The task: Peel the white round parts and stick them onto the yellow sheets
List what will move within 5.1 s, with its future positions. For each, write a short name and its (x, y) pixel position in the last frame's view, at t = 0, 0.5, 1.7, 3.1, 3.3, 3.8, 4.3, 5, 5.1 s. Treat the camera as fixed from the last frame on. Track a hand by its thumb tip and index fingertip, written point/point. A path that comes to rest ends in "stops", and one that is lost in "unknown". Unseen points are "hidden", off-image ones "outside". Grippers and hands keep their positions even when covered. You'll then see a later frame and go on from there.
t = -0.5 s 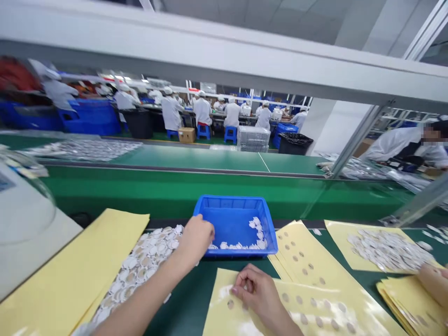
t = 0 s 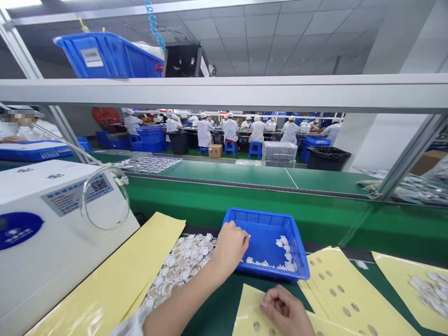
glossy yellow sticker sheet: (294, 325) outside outside outside outside outside outside outside outside
left hand: (250, 241)/(250, 246) (272, 280)/(272, 290) (272, 279)/(272, 292) (272, 281)/(272, 293) (273, 280)/(273, 292) (276, 290)/(273, 302) (233, 285)/(230, 278) (257, 308)/(260, 293) (258, 307)/(260, 293)
right hand: (259, 297)/(265, 308) (277, 276)/(278, 286) (275, 276)/(277, 288) (274, 277)/(276, 289) (272, 279)/(277, 288) (278, 276)/(274, 288) (268, 287)/(267, 293) (261, 312)/(261, 305) (261, 312)/(262, 305)

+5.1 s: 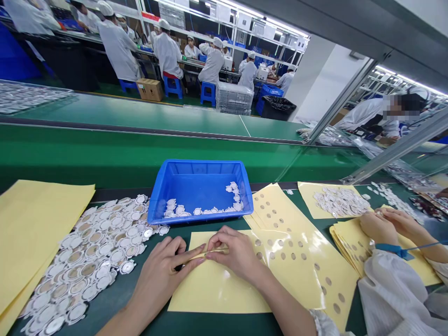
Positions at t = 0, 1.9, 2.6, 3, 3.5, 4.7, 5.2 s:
glossy yellow sticker sheet: (248, 273) hidden (240, 259) (246, 273) stops
white round plastic part: hidden hidden hidden (209, 239) hidden (202, 261) (204, 259)

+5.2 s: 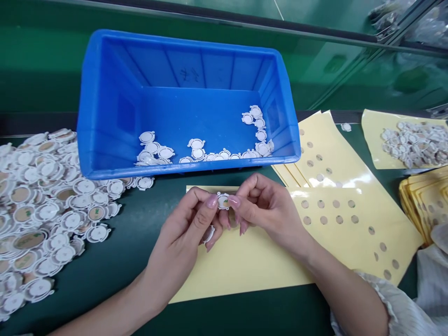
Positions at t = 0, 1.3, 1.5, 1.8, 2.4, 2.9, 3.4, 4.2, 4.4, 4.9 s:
glossy yellow sticker sheet: (270, 239) (270, 239) (270, 239) (270, 239) (270, 239) (270, 239) (270, 239) (260, 237) (257, 237) (261, 233)
white round plastic part: (223, 201) (225, 204) (225, 204) (225, 204) (225, 203) (234, 224) hidden hidden hidden hidden
small round tan sticker: (226, 202) (225, 205) (225, 205) (225, 204) (226, 202) (234, 224) hidden hidden hidden hidden
left hand: (219, 198)/(223, 219) (222, 199)/(226, 220) (221, 199)/(226, 221) (223, 200)/(226, 222) (219, 200)/(224, 221) (237, 221)/(225, 247) (154, 229)/(156, 204) (226, 216)/(220, 185) (224, 219)/(220, 187) (223, 212)/(221, 185)
right hand: (228, 205)/(239, 205) (222, 213)/(238, 206) (223, 213)/(238, 207) (222, 212)/(238, 206) (223, 217)/(232, 193) (238, 186)/(231, 197) (237, 194)/(228, 199) (226, 202)/(228, 196) (229, 202)/(227, 200) (231, 202)/(229, 193)

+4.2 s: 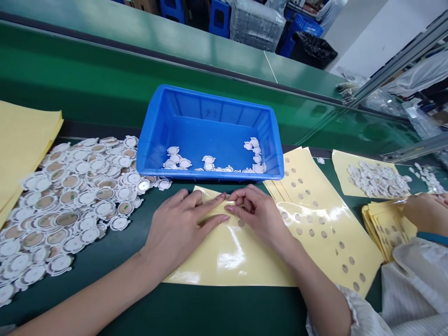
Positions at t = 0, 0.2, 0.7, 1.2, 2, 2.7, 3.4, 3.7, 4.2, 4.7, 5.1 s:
glossy yellow sticker sheet: (251, 241) (249, 240) (253, 237) (253, 236) (252, 237) (257, 234) stops
left hand: (226, 216)/(223, 194) (225, 218)/(222, 195) (225, 213)/(224, 193) (223, 210)/(223, 200) (222, 212)/(225, 197) (204, 204)/(217, 187) (219, 203)/(230, 190) (222, 205)/(229, 189) stops
right hand: (227, 207)/(228, 202) (228, 207)/(228, 205) (230, 208)/(229, 201) (229, 206)/(226, 203) (233, 203)/(228, 206) (229, 199)/(234, 206) (227, 204)/(232, 208) (227, 202)/(233, 209) (224, 206)/(230, 212) stops

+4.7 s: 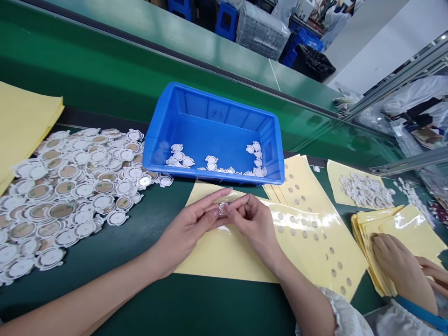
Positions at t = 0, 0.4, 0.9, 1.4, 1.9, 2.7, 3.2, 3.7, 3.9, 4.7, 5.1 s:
glossy yellow sticker sheet: (256, 234) (256, 234) (256, 234) (256, 234) (256, 234) (256, 234) (253, 241) (250, 240) (251, 239) (246, 236) (250, 241)
left hand: (225, 206)/(232, 190) (226, 207)/(233, 190) (226, 207)/(232, 190) (227, 208)/(233, 193) (228, 208)/(230, 190) (172, 224)/(192, 199) (216, 224)/(222, 212) (213, 222)/(217, 212) (212, 222)/(217, 212) (211, 223)/(215, 203) (196, 193)/(208, 185)
right hand: (225, 207)/(230, 213) (226, 208)/(230, 213) (225, 207)/(229, 212) (224, 208)/(229, 212) (228, 201)/(223, 206) (236, 196)/(226, 200) (217, 225)/(217, 216) (220, 215)/(217, 219) (219, 213)/(217, 218) (221, 216)/(217, 221) (227, 205)/(228, 211)

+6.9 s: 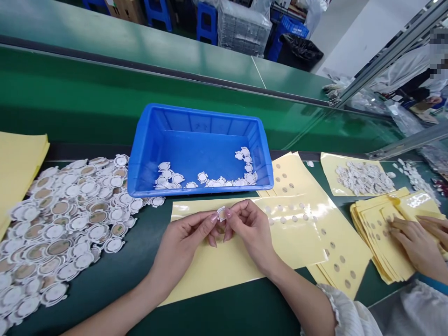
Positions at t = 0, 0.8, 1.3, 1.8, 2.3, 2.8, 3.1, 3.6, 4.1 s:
left hand: (224, 217)/(229, 221) (221, 218)/(229, 217) (221, 217)/(229, 216) (222, 218)/(229, 219) (221, 219)/(228, 220) (220, 219)/(227, 219) (221, 219)/(228, 219) (216, 221)/(225, 218) (43, 216)/(56, 196)

